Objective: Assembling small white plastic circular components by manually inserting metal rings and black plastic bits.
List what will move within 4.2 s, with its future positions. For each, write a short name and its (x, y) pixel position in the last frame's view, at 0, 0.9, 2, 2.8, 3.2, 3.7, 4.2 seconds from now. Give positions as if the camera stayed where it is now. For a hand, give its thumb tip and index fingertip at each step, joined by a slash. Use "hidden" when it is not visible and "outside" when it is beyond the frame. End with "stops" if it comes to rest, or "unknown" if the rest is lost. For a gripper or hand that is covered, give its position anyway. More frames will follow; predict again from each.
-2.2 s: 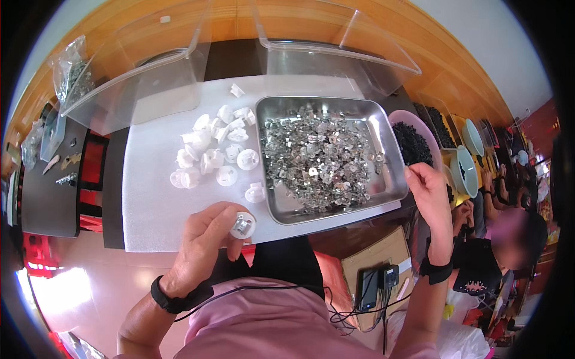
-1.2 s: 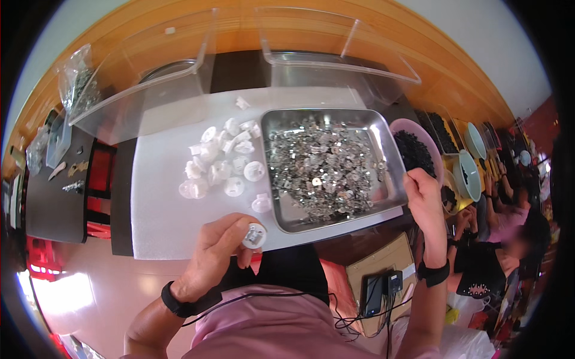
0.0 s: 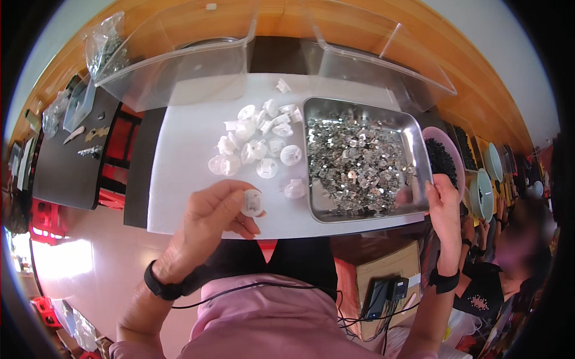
steel tray of metal parts: (367, 161) (367, 164) (373, 167) (367, 161) (373, 165) (376, 172) (353, 177)
pink bowl of black bits: (442, 162) (442, 162) (442, 162) (445, 167) (450, 170) (458, 170) (441, 177)
white round plastic component with metal insert: (252, 203) (229, 194) (229, 194) (229, 194) (229, 194) (229, 194) hidden
left hand: (241, 191)/(256, 196) (223, 191)/(222, 178) (292, 205)/(291, 195) (315, 191)/(288, 161) (297, 197)/(292, 159) (280, 217)/(282, 165) (164, 234)/(159, 161)
right hand: (428, 184)/(426, 184) (428, 186)/(424, 183) (466, 196)/(460, 202) (458, 194)/(457, 195) (461, 196)/(459, 197) (463, 196)/(462, 196) (451, 194)/(447, 193)

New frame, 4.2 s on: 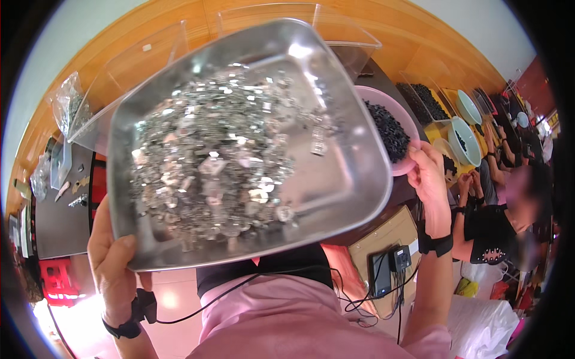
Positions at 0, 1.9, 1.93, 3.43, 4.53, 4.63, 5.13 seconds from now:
steel tray of metal parts: (247, 153) (137, 171) (136, 171) (149, 174) (149, 176) (149, 174) (149, 160)
pink bowl of black bits: (385, 131) (334, 132) stops
handful of black cross-shaped bits: hidden hidden hidden (336, 111) (266, 169) (266, 165) (262, 156)
left hand: (131, 238)/(123, 187) (73, 250)/(68, 220) (74, 250)/(69, 220) (89, 255)/(83, 222) (78, 255)/(75, 221) (78, 254)/(74, 221) (71, 246)/(68, 207)
right hand: (413, 147)/(409, 147) (322, 138)/(339, 102) (322, 137)/(339, 101) (339, 112)/(347, 114) (275, 149)/(275, 145) (279, 148)/(279, 144) (290, 147)/(289, 146)

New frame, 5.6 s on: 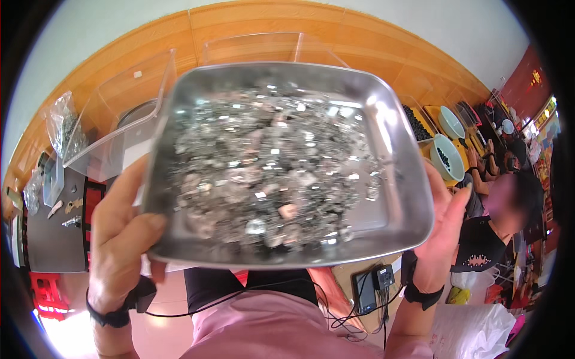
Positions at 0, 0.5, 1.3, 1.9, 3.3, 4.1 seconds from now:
steel tray of metal parts: (286, 167) (399, 154) (406, 147) (411, 154) (202, 221) (298, 210)
pink bowl of black bits: (307, 164) (307, 164) (307, 164) (307, 164) (327, 156) (362, 113)
left hand: (155, 225)/(167, 168) (351, 144)/(345, 130) (147, 164)/(166, 163) (182, 206)/(193, 205) (109, 255)/(130, 233) (233, 221)/(247, 208)
right hand: (471, 184)/(408, 156) (459, 182)/(448, 176) (453, 181)/(444, 171) (455, 188)/(445, 177) (363, 154)/(360, 163) (383, 127)/(379, 132)

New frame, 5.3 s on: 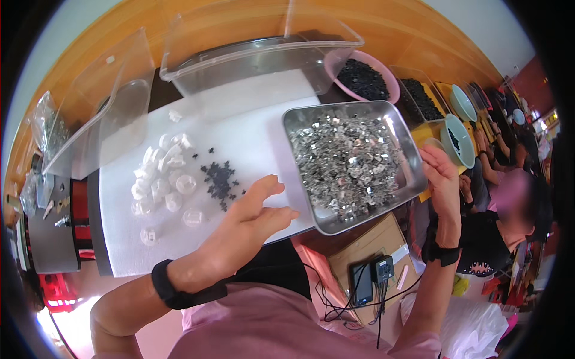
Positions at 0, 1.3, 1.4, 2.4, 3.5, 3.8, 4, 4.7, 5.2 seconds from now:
steel tray of metal parts: (353, 164) (335, 162) stops
white round plastic component with metal insert: (149, 236) (149, 236) (149, 236) (150, 234) (187, 263) (176, 257) (181, 258) (185, 258) (182, 264)
white round plastic component: (192, 217) (197, 215) (198, 215) (187, 216) (179, 215) stops
left hand: (285, 214)/(284, 185) (178, 264)/(184, 263) (179, 263)/(186, 261) (151, 239)/(145, 232) (174, 251)/(206, 253) (163, 251)/(191, 249) (170, 251)/(191, 247) (174, 247)/(198, 246) (168, 255)/(197, 255)
right hand: (426, 164)/(424, 147) (208, 229)/(206, 206) (208, 228)/(207, 206) (201, 227)/(185, 204) (198, 275)/(175, 237) (191, 276)/(179, 237) (189, 271)/(181, 235) (189, 264)/(186, 239) (193, 270)/(183, 242)

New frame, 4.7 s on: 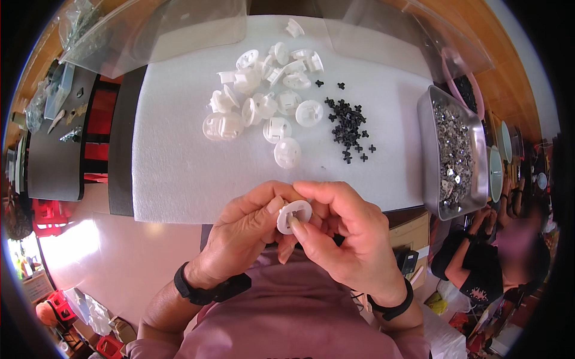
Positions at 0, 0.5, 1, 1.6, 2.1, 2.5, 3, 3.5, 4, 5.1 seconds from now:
white round plastic component with metal insert: (294, 217) (291, 227) (309, 227) (290, 197) (291, 199) stops
single black cross-shaped bit: (372, 148) (372, 148) (372, 148) (372, 148) (377, 154) (366, 172) (365, 182) (364, 186) (356, 198) hidden
left hand: (273, 198)/(304, 202) (270, 210)/(301, 213) (285, 223)/(316, 208) (276, 191)/(297, 190) (274, 192)/(297, 191) (275, 195)/(298, 193) (277, 196)/(302, 194) (279, 193)/(298, 197) (278, 189)/(298, 195) (280, 191)/(296, 202)
right hand: (295, 226)/(298, 189) (295, 235)/(294, 193) (310, 238)/(311, 189) (378, 162)/(382, 156) (379, 166)/(385, 157) (373, 185)/(372, 172) (373, 184)/(362, 167) (360, 195)/(361, 179) (354, 202)/(361, 195) (338, 206)/(347, 207)

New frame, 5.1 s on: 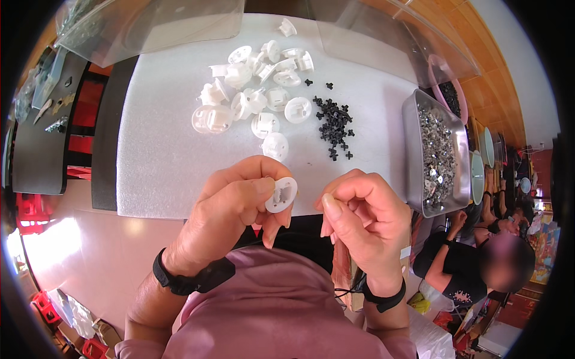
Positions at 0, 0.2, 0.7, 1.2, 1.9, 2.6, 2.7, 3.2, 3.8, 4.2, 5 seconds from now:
single black cross-shaped bit: hidden hidden (306, 211) (309, 206) (307, 196) (300, 202) (294, 199) (309, 185) (317, 191) (320, 195) (322, 207)
left hand: (269, 184)/(283, 196) (266, 179)/(284, 190) (265, 175)/(290, 186) (265, 171)/(290, 185) (266, 169)/(291, 181) (265, 173)/(290, 173) (265, 172)/(290, 171) (268, 177)/(295, 169) (267, 175)/(287, 183) stops
right hand: (326, 200)/(335, 201) (317, 203)/(324, 202) (302, 215)/(310, 206) (306, 207)/(310, 199) (310, 199)/(313, 194) (304, 201)/(307, 193) (302, 201)/(302, 192) (311, 197)/(311, 189) (335, 185)/(319, 177) (337, 191)/(317, 183) (319, 212)/(322, 200)

